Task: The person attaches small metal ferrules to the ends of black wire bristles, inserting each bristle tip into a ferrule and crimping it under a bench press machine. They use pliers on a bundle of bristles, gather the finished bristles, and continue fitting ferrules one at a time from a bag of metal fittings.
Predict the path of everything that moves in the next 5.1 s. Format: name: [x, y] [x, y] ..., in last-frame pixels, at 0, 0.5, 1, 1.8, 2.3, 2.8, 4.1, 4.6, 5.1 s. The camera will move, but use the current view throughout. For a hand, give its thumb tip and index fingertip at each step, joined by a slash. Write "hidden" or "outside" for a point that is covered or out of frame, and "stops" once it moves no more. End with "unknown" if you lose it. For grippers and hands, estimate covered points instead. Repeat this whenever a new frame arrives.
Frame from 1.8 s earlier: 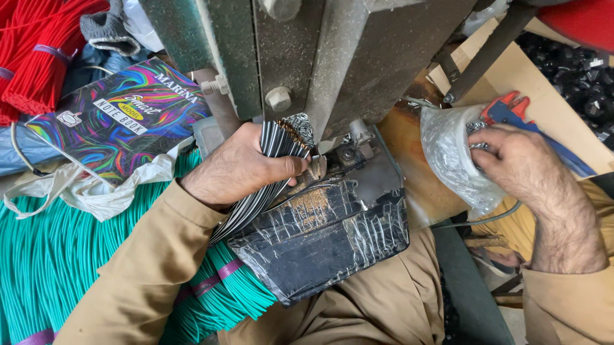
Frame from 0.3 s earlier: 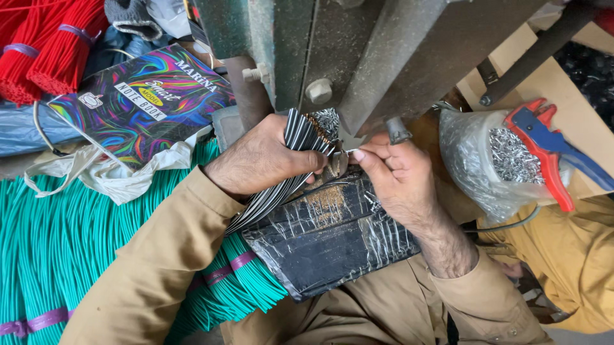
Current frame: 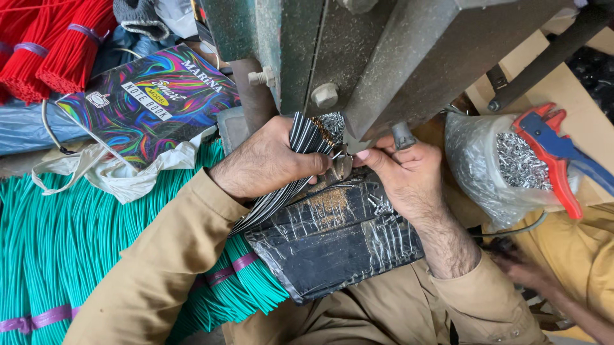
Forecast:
right hand: [361, 155]/[358, 152] [357, 159]/[359, 158] [384, 173]/[379, 163] [369, 156]/[364, 150] [359, 157]/[359, 158] [377, 184]/[374, 175] [388, 186]/[387, 177] stops

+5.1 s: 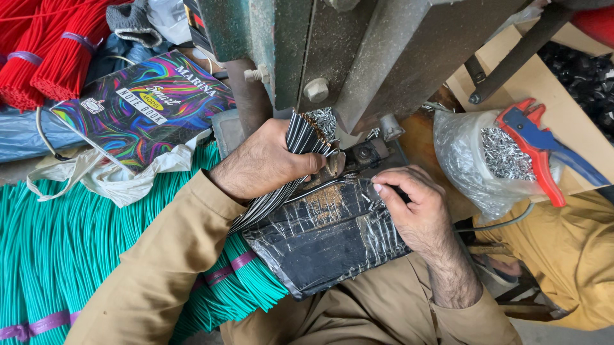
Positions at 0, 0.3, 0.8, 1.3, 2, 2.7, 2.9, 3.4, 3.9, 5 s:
small metal ferrule: [372, 182] [372, 183] [373, 183] [373, 182] [375, 183] [377, 183] [377, 182] [382, 183] [347, 150] hidden
right hand: [380, 187]/[379, 178] [378, 187]/[378, 179] [377, 187]/[379, 179] [379, 187]/[379, 179] [382, 186]/[381, 178] [384, 186]/[382, 177] [385, 184]/[382, 177] [388, 183]/[390, 175] [355, 151]/[352, 146] [381, 196]/[381, 184]

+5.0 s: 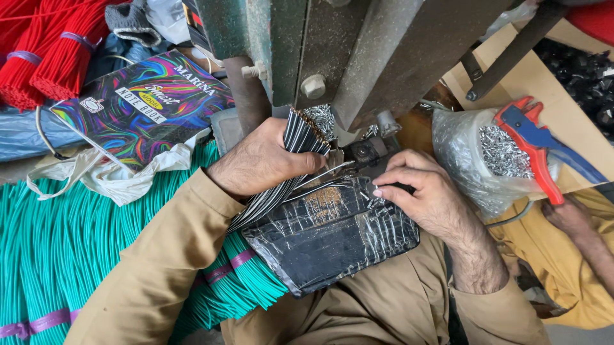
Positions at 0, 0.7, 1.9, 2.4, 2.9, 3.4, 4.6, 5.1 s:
small metal ferrule: [372, 189] [346, 149] hidden hidden hidden hidden hidden hidden
small metal ferrule: hidden hidden hidden hidden [375, 170] [368, 175] [347, 151] [351, 149]
right hand: [380, 195]/[380, 183] [358, 152]/[355, 145] [370, 187]/[369, 176] [370, 187]/[371, 180] [380, 173]/[382, 167] [376, 176]/[375, 170] [358, 159]/[355, 148] [363, 152]/[360, 146]

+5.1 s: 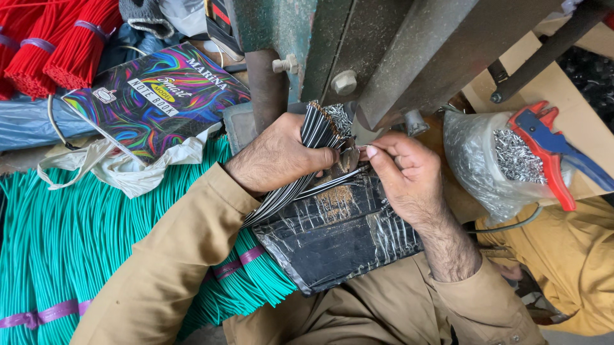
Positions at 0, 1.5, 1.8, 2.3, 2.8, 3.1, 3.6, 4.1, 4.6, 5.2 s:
small metal ferrule: hidden hidden hidden [384, 196] [388, 191] [398, 175] [390, 178] [391, 165] [357, 149] [348, 150]
right hand: [373, 152]/[370, 145] [399, 184]/[394, 172] [394, 202]/[387, 192] [393, 199]/[391, 192] [395, 193]/[395, 185] [403, 177]/[403, 166] [396, 180]/[395, 174] [401, 171]/[399, 163] [365, 150]/[363, 147] [359, 152]/[358, 149]

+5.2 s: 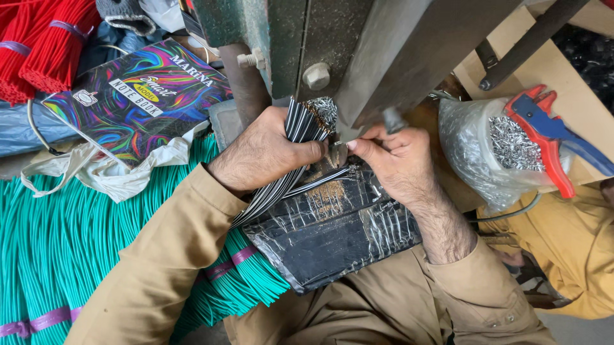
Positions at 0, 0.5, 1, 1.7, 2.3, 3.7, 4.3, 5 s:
small metal ferrule: hidden [378, 192] [383, 172] [345, 144] hidden hidden hidden hidden
small metal ferrule: hidden hidden hidden hidden hidden [346, 151] [385, 159] [348, 146]
left hand: [323, 152]/[326, 146] [325, 154]/[324, 157] [328, 156]/[326, 159] [324, 153]/[325, 154] stops
right hand: [353, 144]/[352, 142] [383, 200]/[378, 184] [385, 175]/[391, 169] [357, 146]/[356, 143] [374, 174]/[369, 163] [363, 155]/[359, 148] [387, 162]/[384, 155] [359, 145]/[360, 146]

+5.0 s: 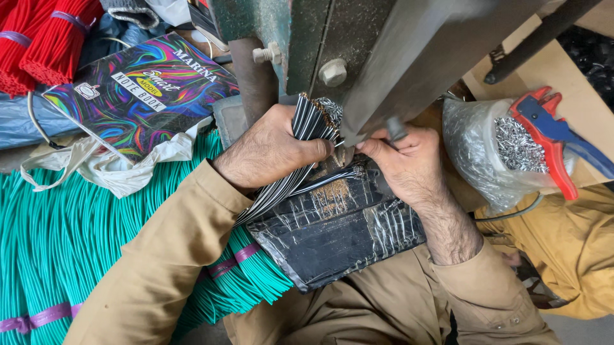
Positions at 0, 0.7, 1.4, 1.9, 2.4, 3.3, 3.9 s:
right hand: [361, 143]/[363, 144] [395, 176]/[393, 168] [360, 141]/[359, 139] [359, 149]/[357, 143] [388, 192]/[385, 186] [362, 144]/[362, 146] [406, 178]/[400, 163]

